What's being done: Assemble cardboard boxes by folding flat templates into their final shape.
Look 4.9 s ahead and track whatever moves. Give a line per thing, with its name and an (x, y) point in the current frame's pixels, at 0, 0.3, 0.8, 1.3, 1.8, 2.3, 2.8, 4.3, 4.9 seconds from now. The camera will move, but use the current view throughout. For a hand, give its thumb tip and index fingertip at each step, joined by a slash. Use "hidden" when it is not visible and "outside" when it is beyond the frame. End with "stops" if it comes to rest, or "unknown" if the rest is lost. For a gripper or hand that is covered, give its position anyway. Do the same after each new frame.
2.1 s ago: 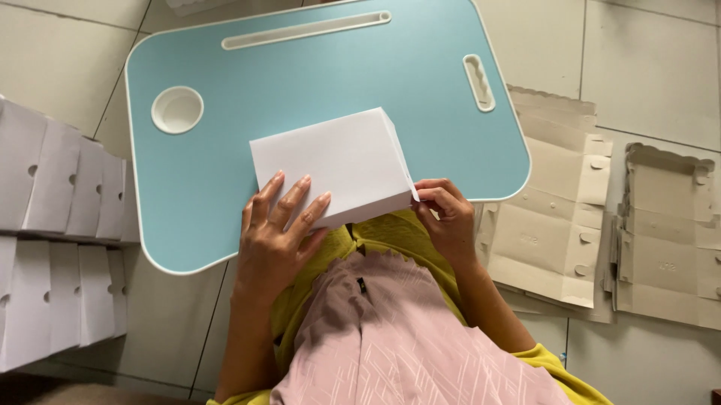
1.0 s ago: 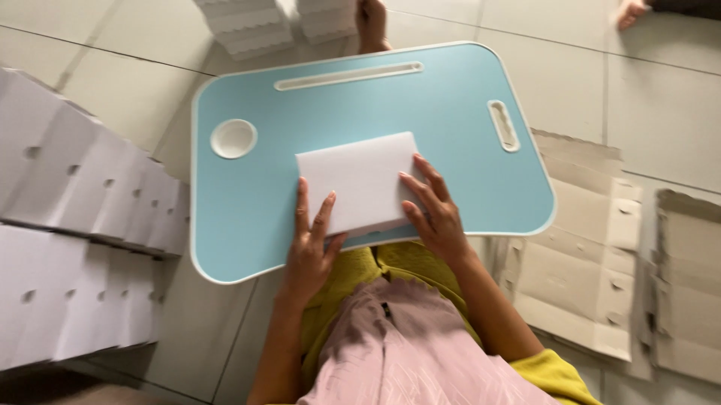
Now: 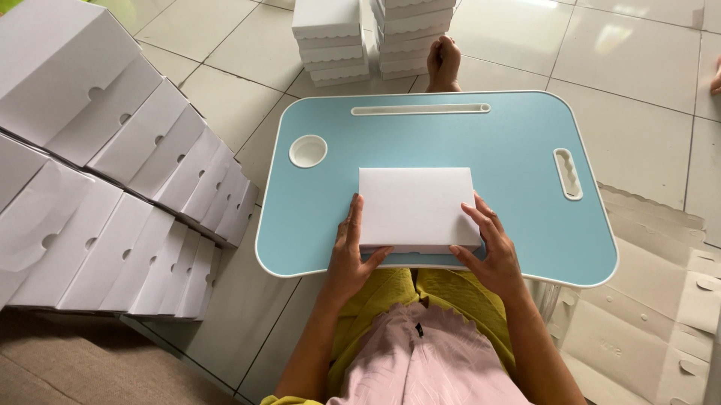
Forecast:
assembled white cardboard box: (418, 209) (411, 210) (398, 206) (342, 160) (306, 99) (288, 115) (278, 144) (268, 145) (273, 149)
left hand: (393, 248)/(360, 198) (390, 250)/(365, 205) (352, 229)/(359, 215) (315, 195)/(278, 174) (279, 149)/(278, 146) (285, 142)/(284, 155) (274, 176)/(278, 190) (245, 333)/(233, 339) (295, 199)/(291, 176)
right hand: (452, 249)/(463, 209) (455, 248)/(462, 210) (455, 243)/(457, 208) (405, 182)/(398, 152) (387, 150)/(386, 113) (384, 155)/(375, 124) (384, 153)/(371, 127) (390, 166)/(382, 155) (391, 168)/(380, 157)

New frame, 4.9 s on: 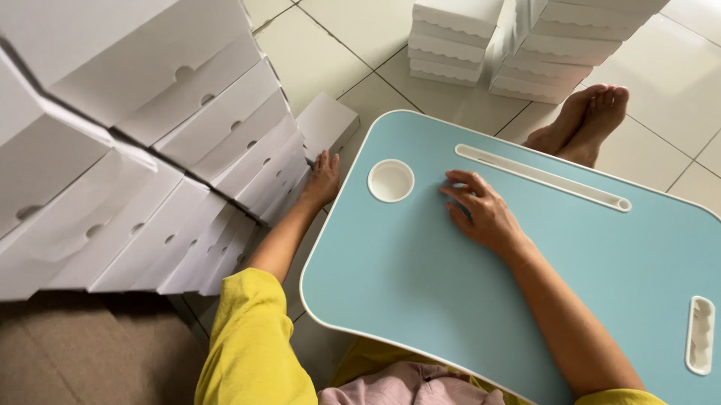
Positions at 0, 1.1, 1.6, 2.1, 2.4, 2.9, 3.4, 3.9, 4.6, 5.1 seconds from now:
assembled white cardboard box: (327, 126) (317, 114) stops
flat cardboard box template, white and brown: outside outside outside outside outside outside outside (513, 240) (548, 341) (513, 321)
left hand: (331, 180)/(335, 155) (460, 226)/(464, 190) (492, 223)/(500, 184) (493, 205)/(497, 166) (492, 205)/(495, 166) (488, 207)/(493, 167) (482, 208)/(487, 167) (449, 160)/(443, 125) (415, 345)/(440, 302) (411, 300)/(410, 280)
right hand: (448, 205)/(441, 189) (516, 253)/(506, 233) outside (570, 371)/(616, 391) (590, 381)/(608, 388) outside outside (453, 255)/(448, 235) (514, 385)/(521, 342) (532, 354)/(530, 333)

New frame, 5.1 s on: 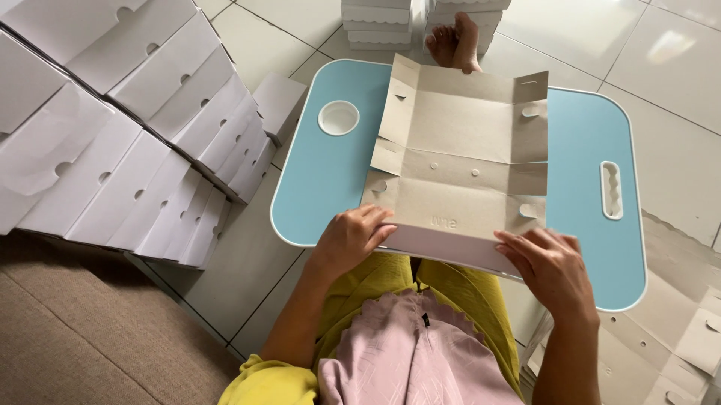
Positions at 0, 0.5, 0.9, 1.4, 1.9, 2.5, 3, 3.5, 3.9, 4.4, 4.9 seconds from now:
flat cardboard box template, white and brown: (460, 171) (453, 166) (456, 163) (458, 160) (461, 172) (466, 173) (461, 165) (445, 158) stops
left hand: (394, 229)/(389, 215) (446, 278)/(449, 231) (423, 266)/(424, 208) (400, 243)/(434, 210) (383, 239)/(406, 225) (384, 183)/(389, 177) (376, 182)/(376, 137) (459, 224)/(463, 186) stops
right hand: (503, 253)/(498, 235) (436, 275)/(443, 233) (466, 282)/(496, 234) (458, 276)/(485, 227) (515, 276)/(514, 253) (560, 202)/(591, 175) (529, 174)/(556, 154) (484, 178)/(482, 153) (473, 124)/(471, 107) (473, 105)/(477, 89) (476, 105)/(478, 94)

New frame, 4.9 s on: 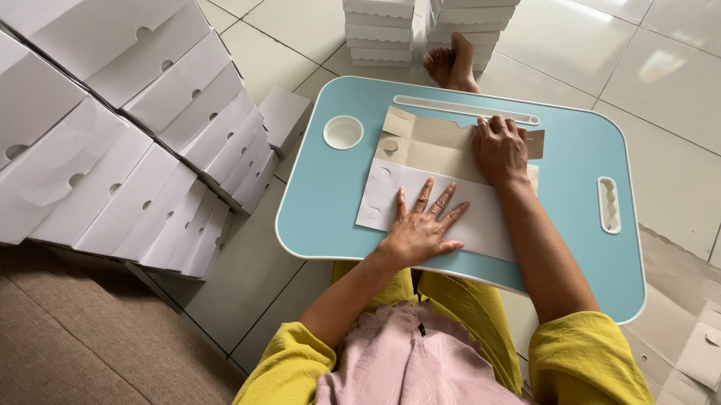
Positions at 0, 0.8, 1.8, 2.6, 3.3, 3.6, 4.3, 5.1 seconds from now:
left hand: (463, 244)/(467, 206) (461, 218)/(457, 188) (369, 155)/(366, 130) (453, 182)/(455, 157) (458, 185)/(459, 158) (455, 179)/(449, 151) (437, 165)/(438, 141) (417, 152)/(412, 128)
right hand: (478, 129)/(479, 119) (478, 163)/(481, 165) (467, 168)/(482, 168) (472, 166)/(477, 163) (469, 171)/(465, 154) (463, 168)/(467, 148) (442, 166)/(442, 143) (514, 159)/(530, 141)

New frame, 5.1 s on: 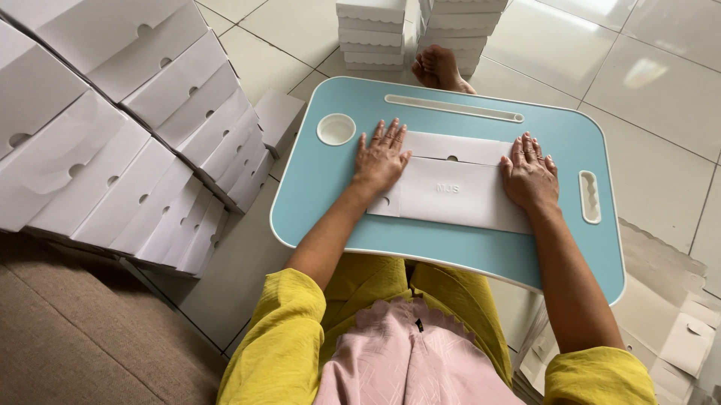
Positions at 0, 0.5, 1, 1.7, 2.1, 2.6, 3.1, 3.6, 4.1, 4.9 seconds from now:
left hand: (409, 150)/(404, 127) (381, 146)/(381, 123) (411, 175)/(408, 150) (419, 182)/(421, 156) (417, 188)/(415, 160) (406, 188)/(423, 152) (413, 209)/(413, 210) (400, 263)/(396, 246) (389, 260)/(388, 213) (373, 250)/(392, 232)
right hand: (503, 157)/(518, 140) (519, 162)/(523, 144) (528, 164)/(524, 145) (454, 173)/(448, 155) (456, 174)/(461, 165) (454, 174)/(475, 169) (478, 233)/(482, 228) (458, 269)/(461, 259) (473, 279)/(497, 247) (521, 281)/(553, 247)

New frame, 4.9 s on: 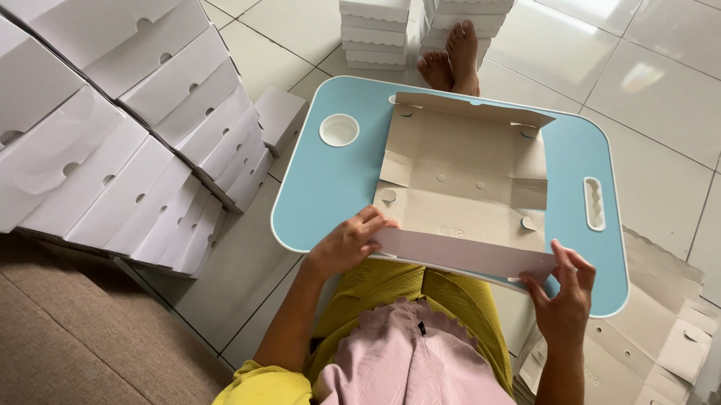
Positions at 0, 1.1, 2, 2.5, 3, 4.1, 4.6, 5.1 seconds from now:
flat cardboard box template, white and brown: (463, 186) (465, 186) (465, 175) (460, 162) (459, 161) (449, 160) stops
left hand: (376, 246)/(396, 228) (402, 252)/(407, 215) (407, 259)/(419, 253) (444, 295)/(469, 252) (446, 297)/(471, 253) (451, 304)/(475, 252) (462, 311)/(481, 251) (465, 315)/(480, 250)
right hand: (524, 279)/(557, 245) (519, 281)/(541, 265) (485, 278)/(476, 264) (466, 284)/(472, 253) (477, 271)/(474, 252) (483, 181)/(479, 167) (480, 175)/(477, 175) (477, 168)/(474, 165)

